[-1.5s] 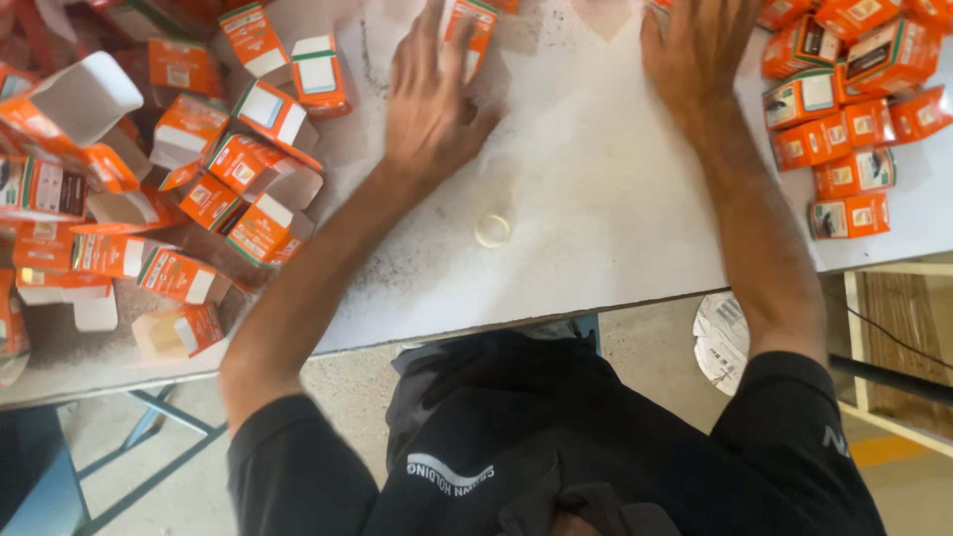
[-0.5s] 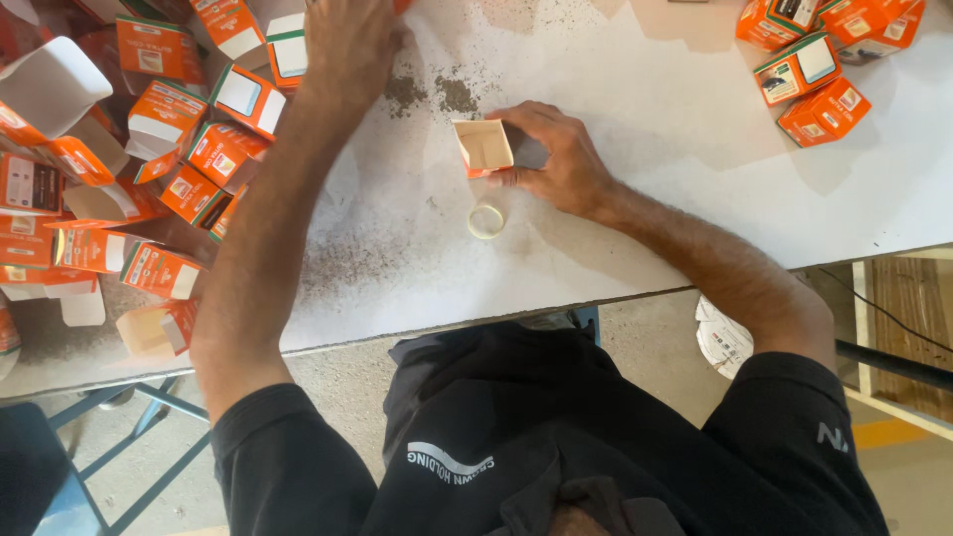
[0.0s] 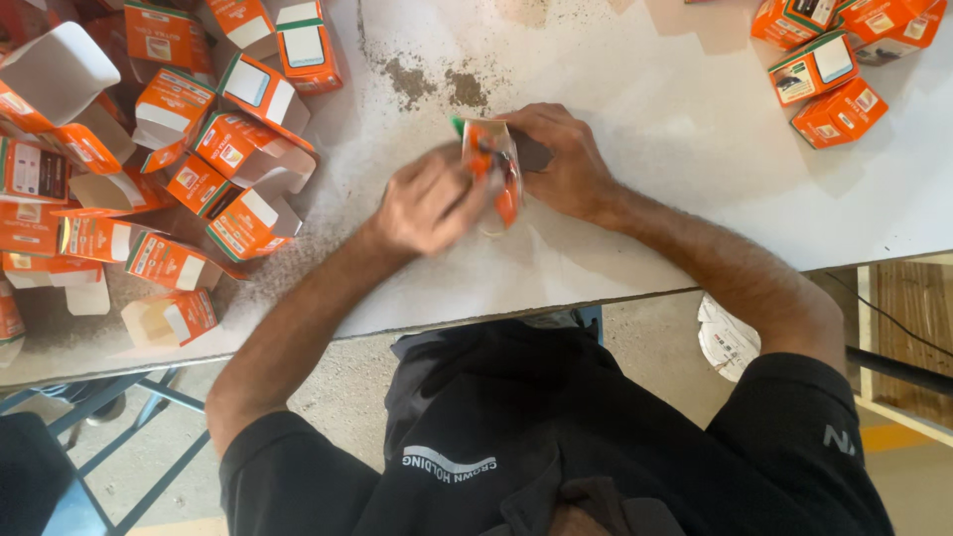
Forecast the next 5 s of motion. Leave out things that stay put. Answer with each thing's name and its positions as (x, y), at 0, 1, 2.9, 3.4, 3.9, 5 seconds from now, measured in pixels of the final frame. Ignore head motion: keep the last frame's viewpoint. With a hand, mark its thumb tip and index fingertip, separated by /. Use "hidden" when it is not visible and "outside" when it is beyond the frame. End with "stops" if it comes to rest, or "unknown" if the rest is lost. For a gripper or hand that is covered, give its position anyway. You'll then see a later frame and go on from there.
small orange carton: hidden hidden (535, 90) (530, 118) (505, 110) (501, 123)
orange and green plastic packet: (488, 167) (479, 141) hidden hidden hidden hidden
orange and green plastic packet: hidden hidden hidden (449, 75) (505, 139) (496, 133)
left hand: (488, 179)/(490, 170) (452, 153)/(481, 130) unknown
right hand: (496, 175)/(494, 117) (503, 176)/(483, 128) (525, 125)/(547, 43) (522, 161)/(530, 103) (506, 170)/(505, 106) (507, 162)/(504, 114)

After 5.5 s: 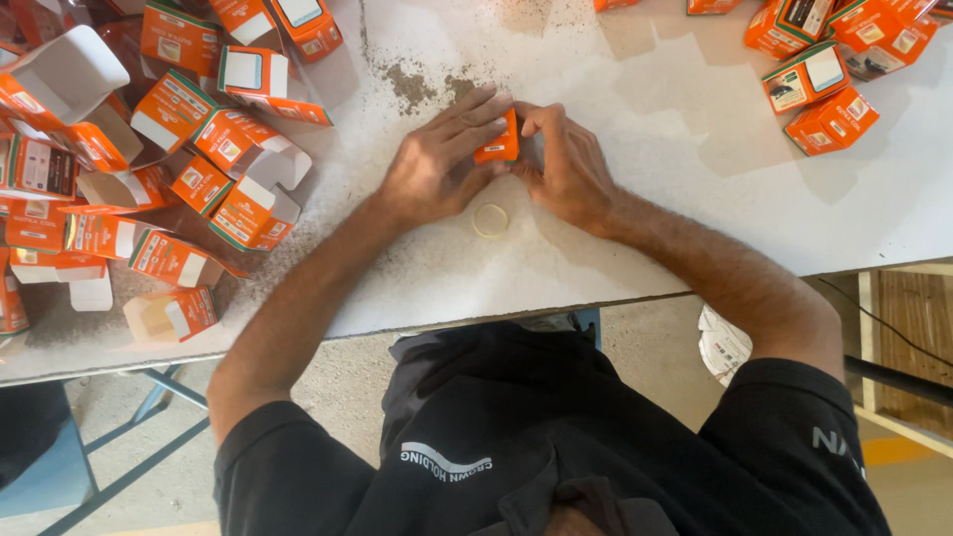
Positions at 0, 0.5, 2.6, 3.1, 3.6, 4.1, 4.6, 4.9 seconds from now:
small orange carton: (497, 137) (500, 133) (697, 47) stops
small orange carton: (307, 24) (307, 24) (494, 129) (498, 128) (491, 146) (491, 134) stops
orange and green plastic packet: hidden hidden (422, 34) (495, 146) (407, 127) (490, 167) (473, 135) (475, 136)
left hand: (495, 165)/(498, 130) (494, 173)/(501, 149) (390, 33)/(404, 1) (486, 177)/(500, 149) (406, 134)/(381, 120) (482, 166)/(492, 147) (495, 138)/(484, 109) (481, 154)/(485, 111)
right hand: (501, 161)/(532, 128) (499, 165)/(524, 105) (509, 163)/(522, 96) (513, 177)/(515, 125) (498, 183)/(510, 137) (499, 181)/(515, 140) (494, 178)/(522, 119) (501, 174)/(488, 120)

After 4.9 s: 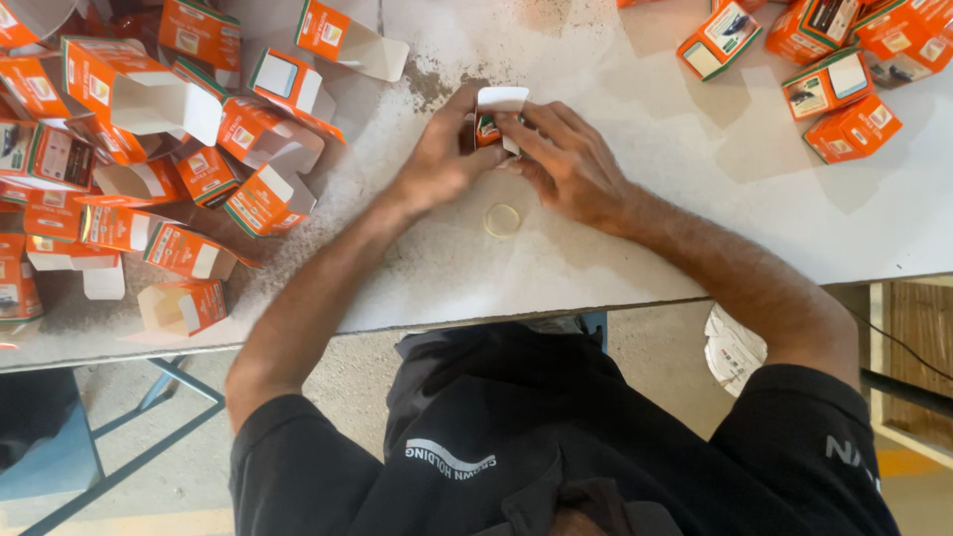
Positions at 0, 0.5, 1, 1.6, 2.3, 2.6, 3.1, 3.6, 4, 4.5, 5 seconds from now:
small orange carton: (499, 122) (500, 135) (501, 136) (504, 151) (508, 162) (594, 19) hidden hidden hidden hidden hidden
small orange carton: (337, 36) (337, 36) (337, 36) (337, 36) (337, 36) (425, 54) (553, 80) (510, 122) (510, 115) (508, 121) (502, 127)
orange and green plastic packet: hidden hidden hidden hidden hidden hidden hidden (434, 30) (514, 146) (506, 128) (503, 135)
left hand: (492, 147)/(498, 103) (497, 128)/(497, 108) (500, 159)/(505, 140) (488, 179)/(501, 159) (489, 203)/(508, 167) (410, 132)/(377, 40) unknown
right hand: (512, 168)/(501, 113) (512, 168)/(521, 146) (512, 166)/(535, 125) (509, 176)/(514, 162) (507, 177)/(511, 145) (572, 93)/(604, 27) (535, 126)/(576, 58) (511, 165)/(523, 101) (520, 163)/(521, 109) (505, 168)/(504, 100) (503, 169)/(515, 114)

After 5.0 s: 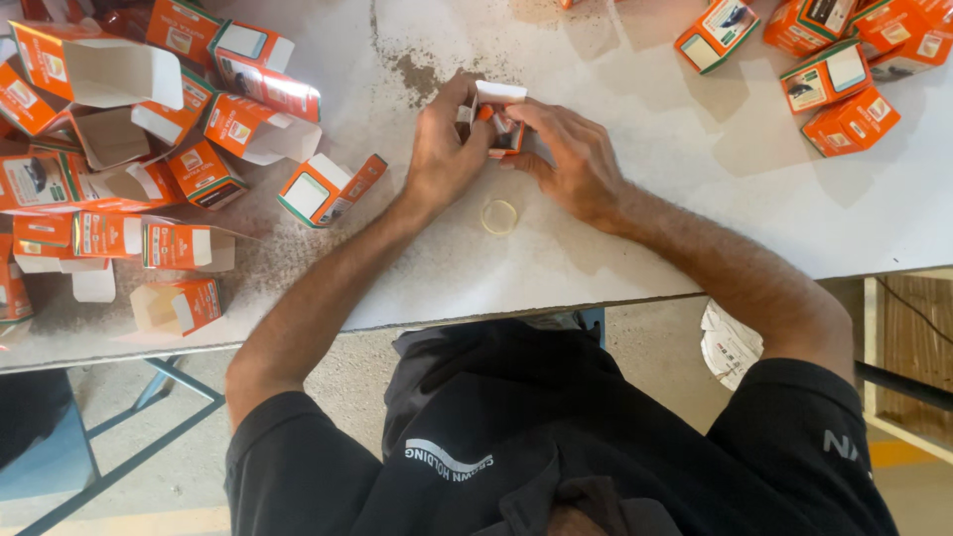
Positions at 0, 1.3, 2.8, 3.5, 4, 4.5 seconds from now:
small orange carton: hidden hidden (506, 134) (503, 122) (509, 105) (508, 106)
left hand: (487, 119)/(502, 98) (509, 156)/(495, 138) unknown
right hand: (501, 164)/(512, 108) (502, 159)/(537, 120) (508, 172)/(512, 112) (510, 163)/(511, 113) (514, 163)/(518, 103) (506, 164)/(530, 92)

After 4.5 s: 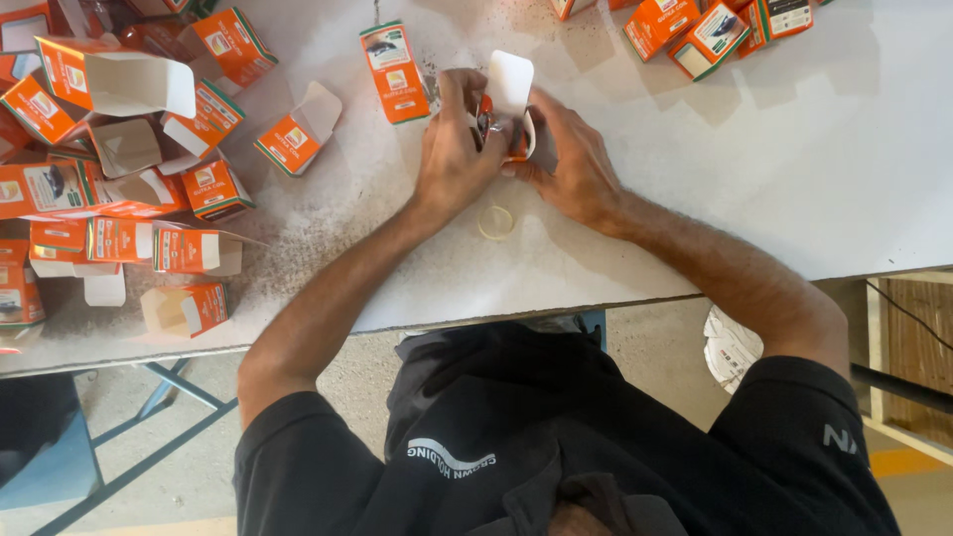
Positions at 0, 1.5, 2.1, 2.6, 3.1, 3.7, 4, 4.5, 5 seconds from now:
small orange carton: (506, 116) (514, 138) (607, 0) (607, 18) stops
small orange carton: (395, 71) (395, 71) (379, 52) (498, 108) (514, 120) (511, 115) (504, 117) (500, 123) (494, 136)
orange and green plastic packet: hidden hidden hidden hidden (447, 87) (508, 131) (508, 134) (504, 136) hidden
left hand: (499, 127)/(477, 79) (508, 171)/(496, 157) (378, 80)/(389, 49) (308, 40)/(314, 26) (437, 105)/(441, 79) (502, 140)/(498, 122) (511, 112)/(505, 96) (486, 109)/(480, 106) (495, 114)/(493, 119)
right hand: (505, 171)/(528, 102) (505, 167)/(541, 114) (545, 96)/(596, 19) (506, 150)/(517, 80) (505, 171)/(511, 111) (507, 168)/(508, 107) (502, 170)/(513, 94) (502, 166)/(518, 107) (499, 170)/(505, 134)

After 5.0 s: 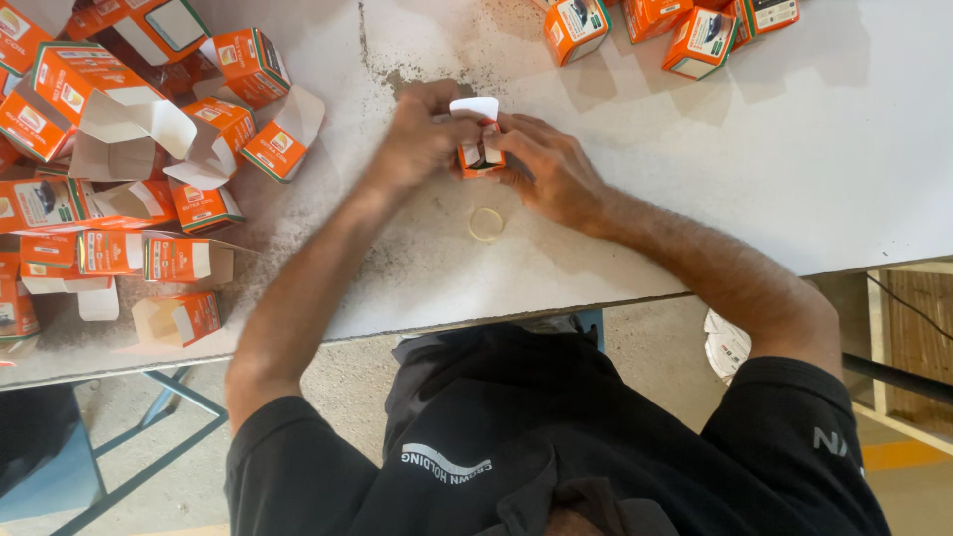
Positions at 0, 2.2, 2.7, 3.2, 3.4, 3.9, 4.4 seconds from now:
small orange carton: (478, 141) (536, 50) stops
small orange carton: hidden (517, 152) (506, 157) (476, 166) (481, 163) (475, 170) (468, 175)
orange and green plastic packet: hidden hidden hidden (409, 27) (437, 27) (477, 188) (464, 172)
right hand: (489, 174)/(493, 139) (506, 190)/(518, 108) (506, 202)/(494, 113) (498, 203)/(479, 137) (501, 193)/(491, 124) (504, 201)/(478, 138) (491, 217)/(473, 144)

